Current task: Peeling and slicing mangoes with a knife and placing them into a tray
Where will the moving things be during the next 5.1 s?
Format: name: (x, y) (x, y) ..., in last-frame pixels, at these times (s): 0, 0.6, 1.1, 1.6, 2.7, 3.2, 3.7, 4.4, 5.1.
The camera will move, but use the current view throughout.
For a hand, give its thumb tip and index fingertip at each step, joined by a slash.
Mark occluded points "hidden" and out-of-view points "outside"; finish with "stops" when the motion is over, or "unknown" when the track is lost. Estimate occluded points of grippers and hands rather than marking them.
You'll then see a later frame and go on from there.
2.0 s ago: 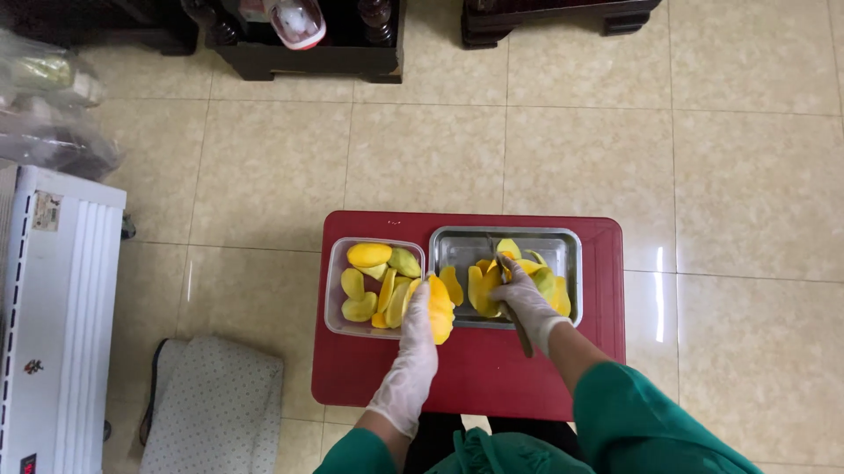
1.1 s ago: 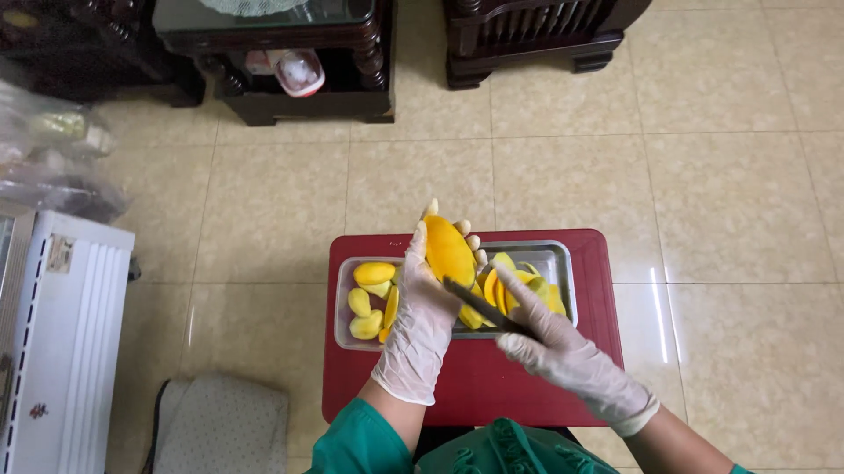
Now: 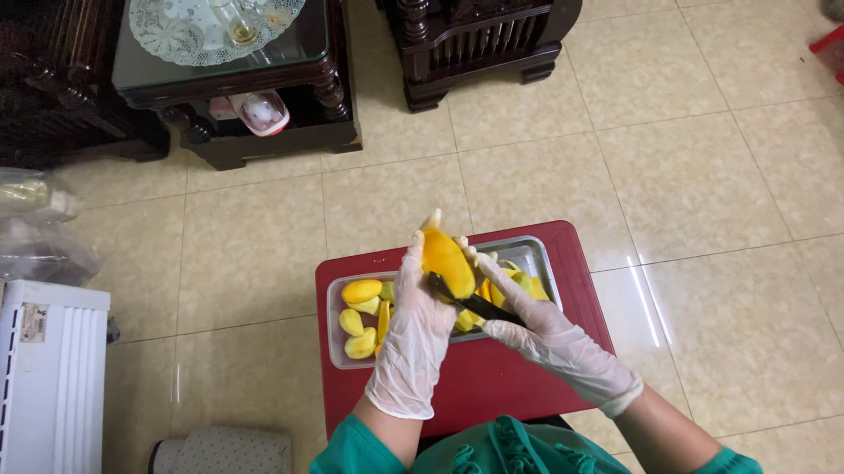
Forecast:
dark-bladed knife: (477, 304) (474, 293) (484, 309) (466, 293) (467, 278) (471, 276) (477, 266) (486, 267) (491, 287)
partly sliced peeled mango: (448, 263) (474, 281) (465, 285) (478, 297) (483, 287) (486, 287) (493, 286) (496, 298) (499, 313)
left hand: (414, 221)/(446, 229) (441, 234)/(467, 228) (439, 250)/(459, 234) (455, 236)/(475, 234) (472, 298)/(462, 290) (467, 297)/(466, 295) (480, 293)/(484, 288) (484, 306)/(491, 285) (507, 310)/(506, 300)
right hand: (481, 322)/(476, 255) (491, 323)/(480, 257) (498, 337)/(478, 264) (457, 324)/(469, 245) (493, 325)/(481, 247) (510, 316)/(490, 244) (507, 302)/(490, 232) (509, 300)/(496, 254) (520, 313)/(509, 271)

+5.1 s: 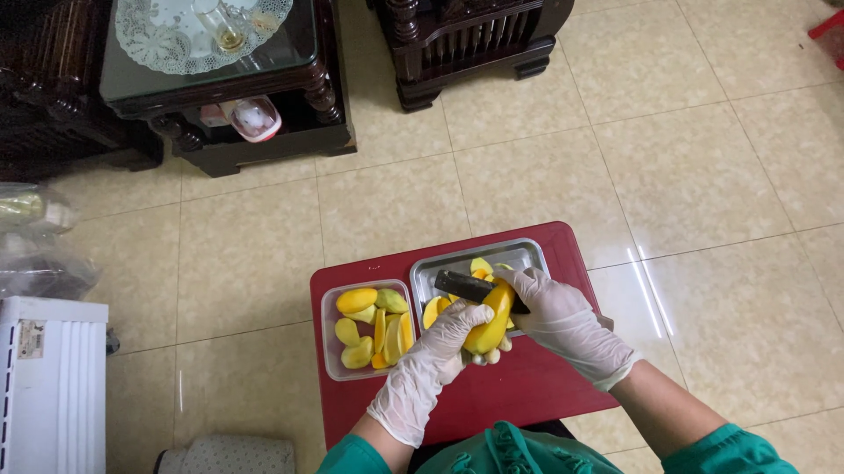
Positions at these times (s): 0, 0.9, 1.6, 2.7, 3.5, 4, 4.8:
dark-bladed knife: (481, 291) (566, 302) (575, 317) (521, 316) (535, 319) (513, 323) (522, 343)
partly sliced peeled mango: (489, 319) (451, 307) (469, 293) (363, 351) (373, 338) (382, 336) (382, 336)
long orange mango slice: hidden (474, 291) (489, 280) (487, 269) (513, 265) stops
left hand: (497, 316)/(497, 304) (449, 299)/(449, 302) (481, 297)/(471, 291) (367, 352)/(350, 343) (385, 344)/(373, 328) (349, 349)/(354, 347) (362, 310)/(361, 295)
right hand: (511, 317)/(499, 274) (571, 331)/(561, 294) (581, 344)/(572, 313) (491, 297)/(497, 284) (518, 314)/(520, 294) (498, 322)/(498, 298) (517, 350)/(510, 325)

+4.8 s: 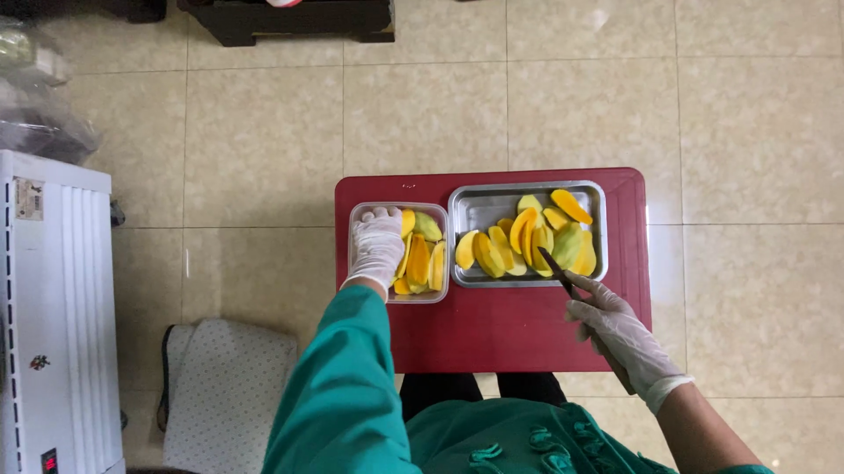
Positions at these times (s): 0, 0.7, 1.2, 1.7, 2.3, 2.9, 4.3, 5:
dark-bladed knife: (578, 299) (559, 310) (517, 241) (611, 224) (721, 234) (650, 232) (614, 216) (606, 199)
whole peeled deep-yellow mango: (401, 221) (403, 236) (504, 172) (601, 145) (630, 155) (612, 167) (613, 210) (615, 220)
left hand: (392, 229)/(392, 211) (407, 241)/(395, 210) (486, 144)/(496, 121) (583, 104)/(592, 86) (636, 100)/(651, 89) (613, 118)/(646, 122) (647, 272)/(622, 156) (673, 243)/(639, 157)
right hand: (572, 306)/(566, 277) (556, 301)/(556, 257) (514, 278)/(526, 190) (609, 270)/(636, 170) (728, 285)/(731, 169) (653, 274)/(658, 186) (620, 271)/(634, 147) (609, 266)/(619, 146)

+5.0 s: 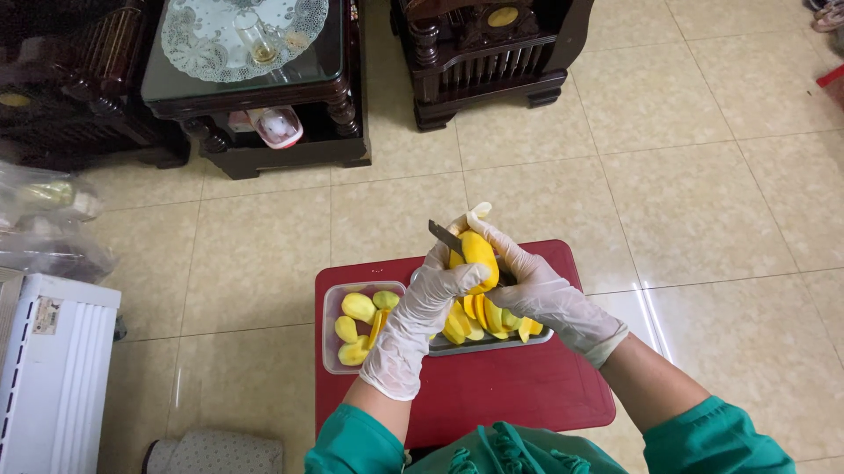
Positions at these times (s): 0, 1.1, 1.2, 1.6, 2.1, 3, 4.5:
dark-bladed knife: (462, 246) (472, 225) (471, 224) (477, 230) (477, 234) (517, 249) (483, 284)
whole peeled deep-yellow mango: (475, 261) (480, 251) (479, 250) (484, 253) (486, 257) (483, 255) (460, 238)
left hand: (503, 268)/(483, 219) (491, 249)/(487, 205) (484, 243)/(484, 205) (503, 247)/(495, 226) (509, 260)/(494, 237) (495, 242)/(480, 226) (442, 212)/(452, 194)
right hand: (473, 291)/(463, 213) (479, 272)/(477, 207) (478, 270)/(477, 211) (507, 266)/(500, 197) (502, 270)/(490, 225) (494, 269)/(499, 221) (481, 312)/(478, 240)

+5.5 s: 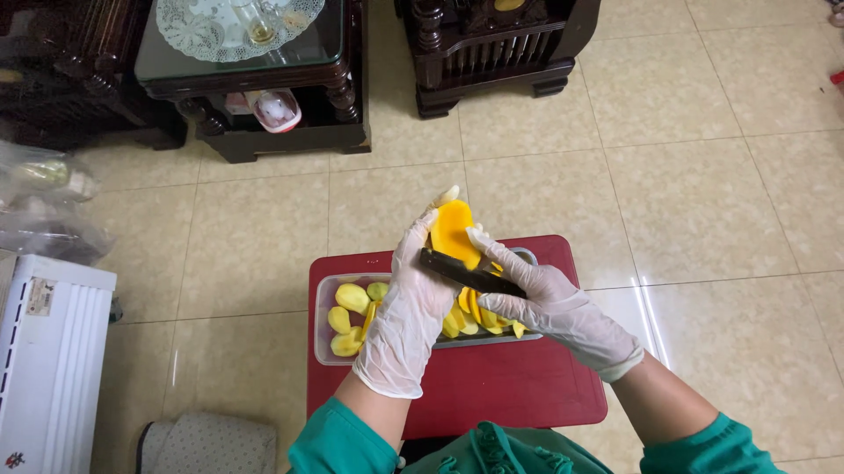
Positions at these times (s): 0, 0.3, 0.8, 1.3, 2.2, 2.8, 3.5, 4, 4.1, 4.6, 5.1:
dark-bladed knife: (475, 278) (465, 257) (458, 265) (462, 250) (491, 229) (487, 218) (502, 205) (521, 225) (529, 231) (487, 288) (513, 253)
whole peeled deep-yellow mango: (455, 234) (459, 235) (452, 239) (455, 247) (476, 241) (484, 245) (485, 254) (470, 250) (461, 248) (431, 249) (441, 235)
thin yellow mango slice: hidden hidden hidden hidden hidden hidden (504, 246) (501, 239) (512, 235) (482, 299) (482, 278)
left hand: (441, 204)/(454, 195) (443, 204)/(456, 194) (448, 196)/(462, 187) (454, 208)/(468, 202) (475, 226)/(484, 208) (501, 243)/(493, 220) (498, 265)/(492, 238) (462, 224)/(474, 235) (450, 222)/(461, 237) (418, 221)/(424, 225) (433, 217)/(431, 201)
right hand: (463, 293)/(461, 222) (455, 284)/(455, 217) (470, 299)/(464, 222) (459, 283)/(459, 215) (482, 270)/(487, 197) (502, 250)/(494, 204) (517, 237)/(510, 197) (496, 242)/(499, 205) (505, 243)/(509, 213) (483, 312)/(484, 282) (512, 255)/(503, 218)

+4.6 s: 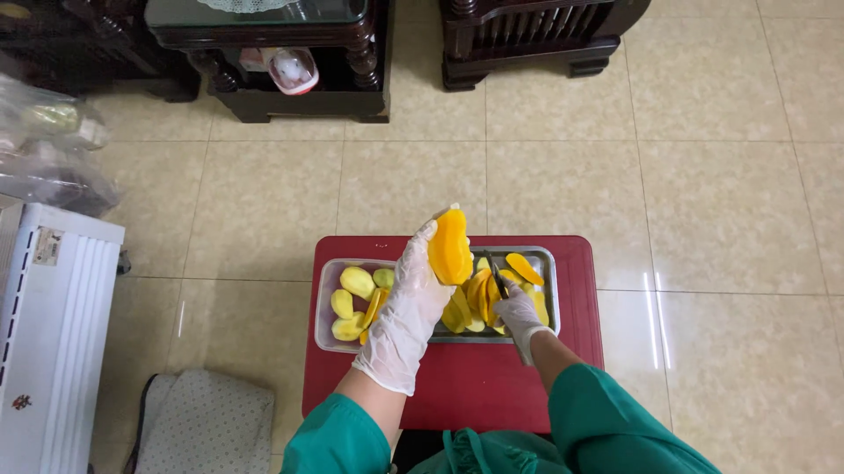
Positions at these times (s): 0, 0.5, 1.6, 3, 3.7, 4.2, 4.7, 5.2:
dark-bladed knife: (501, 284) (543, 266) (499, 303) (491, 303) (489, 285) (503, 292) (519, 284) (512, 271)
whole peeled deep-yellow mango: (450, 246) (463, 234) (487, 242) (482, 258) (492, 271) (486, 267) (506, 263) (506, 277)
left hand: (439, 215)/(445, 219) (457, 214)/(456, 196) (471, 219)/(495, 220) (488, 217)/(484, 203) (479, 205)/(490, 228) (472, 216)/(491, 224) (525, 283)/(510, 203) (529, 275)/(523, 229)
right hand: (495, 309)/(499, 277) (542, 270)/(535, 225) (501, 335)/(506, 252) (487, 332)/(491, 254) (499, 322)/(495, 248) (490, 306)/(499, 235) (514, 314)/(520, 252) (506, 305)/(509, 228)

